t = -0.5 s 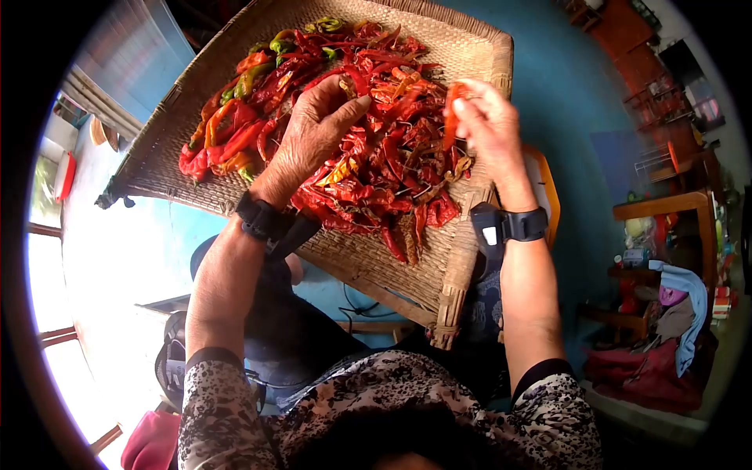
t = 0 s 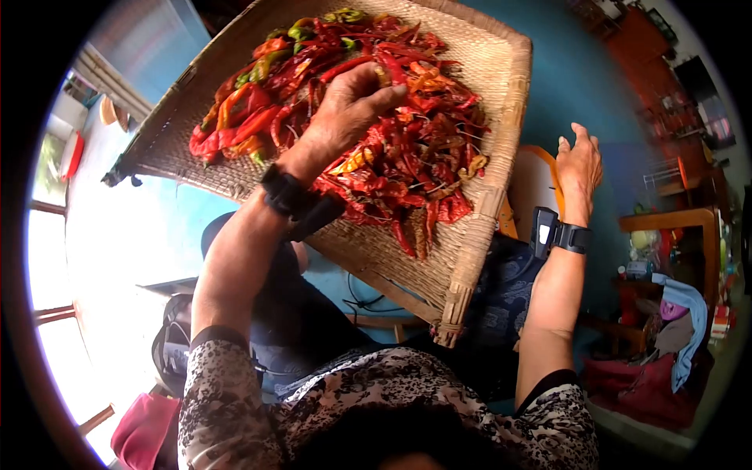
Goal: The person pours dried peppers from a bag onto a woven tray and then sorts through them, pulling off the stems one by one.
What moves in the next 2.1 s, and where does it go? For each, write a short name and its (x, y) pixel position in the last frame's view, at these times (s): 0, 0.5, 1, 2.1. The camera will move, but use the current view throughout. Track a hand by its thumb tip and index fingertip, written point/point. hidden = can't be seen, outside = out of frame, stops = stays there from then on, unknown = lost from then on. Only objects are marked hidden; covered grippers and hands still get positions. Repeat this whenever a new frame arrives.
left hand: (404, 86)/(402, 92) (413, 91)/(412, 100) (408, 87)/(406, 89) (400, 119)/(397, 115)
right hand: (565, 132)/(575, 126) (418, 110)/(424, 113) (556, 134)/(562, 128) (490, 123)/(493, 108)

